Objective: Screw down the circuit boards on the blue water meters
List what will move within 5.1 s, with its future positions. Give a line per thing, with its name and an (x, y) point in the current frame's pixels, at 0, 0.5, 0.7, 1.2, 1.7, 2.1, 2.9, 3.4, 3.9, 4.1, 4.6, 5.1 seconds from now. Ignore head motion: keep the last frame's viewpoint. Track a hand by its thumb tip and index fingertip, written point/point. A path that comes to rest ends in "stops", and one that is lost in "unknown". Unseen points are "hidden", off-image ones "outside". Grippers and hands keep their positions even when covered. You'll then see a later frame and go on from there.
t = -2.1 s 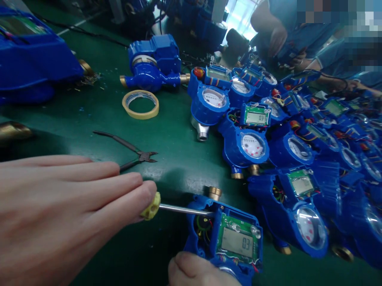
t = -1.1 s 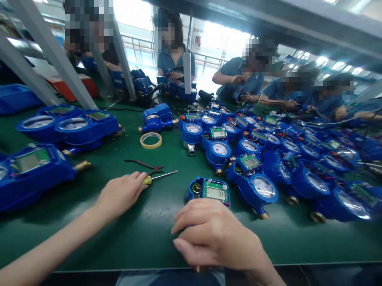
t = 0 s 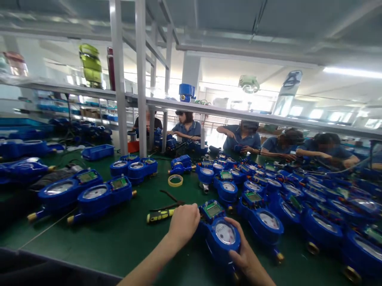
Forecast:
blue water meter with exposed circuit board: (220, 229) (216, 222) (215, 220) (211, 218) (204, 214) stops
dark-handled cutting pliers: (173, 201) (173, 201) (173, 201) (173, 201) (173, 201) (176, 194) (178, 194) (174, 190) (161, 178) stops
left hand: (199, 210)/(195, 216) (190, 212)/(188, 222) (170, 201)/(169, 201) (169, 209)/(175, 193) (172, 204)/(178, 190) (173, 199)/(178, 191) (177, 199)/(178, 192) (172, 194)/(172, 191) (167, 183)/(163, 184) stops
right hand: (232, 252)/(228, 220) (239, 237)/(222, 208) (237, 232)/(221, 209) (232, 219)/(216, 205) (225, 215)/(208, 203) (224, 216)/(208, 203) (224, 217)/(208, 204) (224, 217)/(208, 203) stops

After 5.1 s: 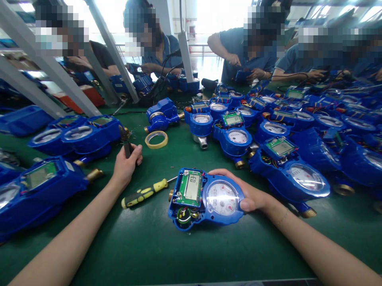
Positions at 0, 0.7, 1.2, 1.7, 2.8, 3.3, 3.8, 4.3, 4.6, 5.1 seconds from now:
blue water meter with exposed circuit board: (206, 199) (206, 198) (205, 198) (205, 202) (195, 223) (197, 214) (200, 211) stops
dark-handled cutting pliers: (127, 145) (128, 145) (128, 145) (131, 144) (164, 166) (160, 161) (170, 159) (173, 158) (175, 157) (197, 158)
left hand: (143, 147)/(138, 150) (143, 148)/(139, 150) (143, 148)/(139, 150) (145, 146)/(140, 152) (178, 198)/(172, 190) (186, 174)/(176, 183) (188, 169)/(185, 175) stops
right hand: (245, 210)/(211, 174) (245, 211)/(211, 174) (245, 210)/(211, 173) (242, 221)/(209, 176) (226, 266)/(200, 206) (239, 252)/(202, 188) (237, 245)/(203, 186) (242, 244)/(205, 184) (242, 247)/(205, 185) (241, 249)/(205, 186)

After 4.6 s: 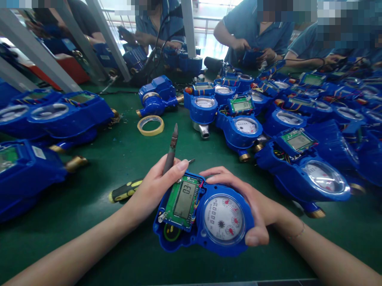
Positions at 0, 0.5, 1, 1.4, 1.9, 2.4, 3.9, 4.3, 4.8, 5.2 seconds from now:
left hand: (189, 160)/(183, 171) (188, 162)/(183, 170) (188, 162)/(181, 172) (188, 162)/(182, 172) (186, 163)/(183, 171) (186, 163)/(183, 171) (184, 164)/(178, 173) stops
right hand: (256, 265)/(208, 183) (252, 266)/(209, 185) (246, 257)/(210, 185) (248, 256)/(212, 181) (250, 260)/(208, 189) (254, 266)/(209, 190) (254, 271)/(208, 192) (253, 271)/(208, 192) (253, 270)/(208, 193) (250, 268)/(208, 193)

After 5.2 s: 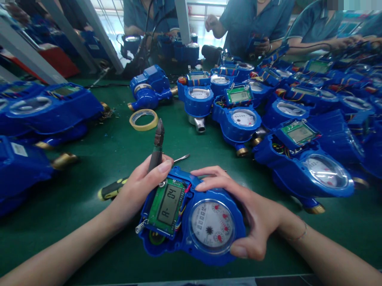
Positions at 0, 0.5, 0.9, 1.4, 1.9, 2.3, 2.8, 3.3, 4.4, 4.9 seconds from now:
blue water meter with exposed circuit board: (192, 217) (191, 216) (192, 216) (191, 216) (192, 217) (198, 199) (199, 200) (195, 201) (197, 208) (202, 231)
dark-handled cutting pliers: (157, 149) (157, 150) (157, 150) (157, 149) (157, 149) (152, 150) (135, 154) (97, 225) hidden hidden
left hand: (171, 162)/(169, 170) (170, 161)/(169, 171) (171, 162)/(169, 170) (169, 162)/(168, 171) (172, 160)/(170, 170) (166, 155)/(167, 169) (141, 147)/(155, 164) (97, 255)/(123, 196) (81, 273)/(104, 251) (68, 271)/(120, 228)
right hand: (241, 272)/(198, 191) (245, 277)/(197, 190) (237, 266)/(198, 190) (234, 262)/(197, 190) (237, 263)/(198, 190) (244, 226)/(206, 167) (237, 217)/(213, 163) (198, 225)/(196, 158) (176, 231)/(187, 150) (177, 231)/(189, 178)

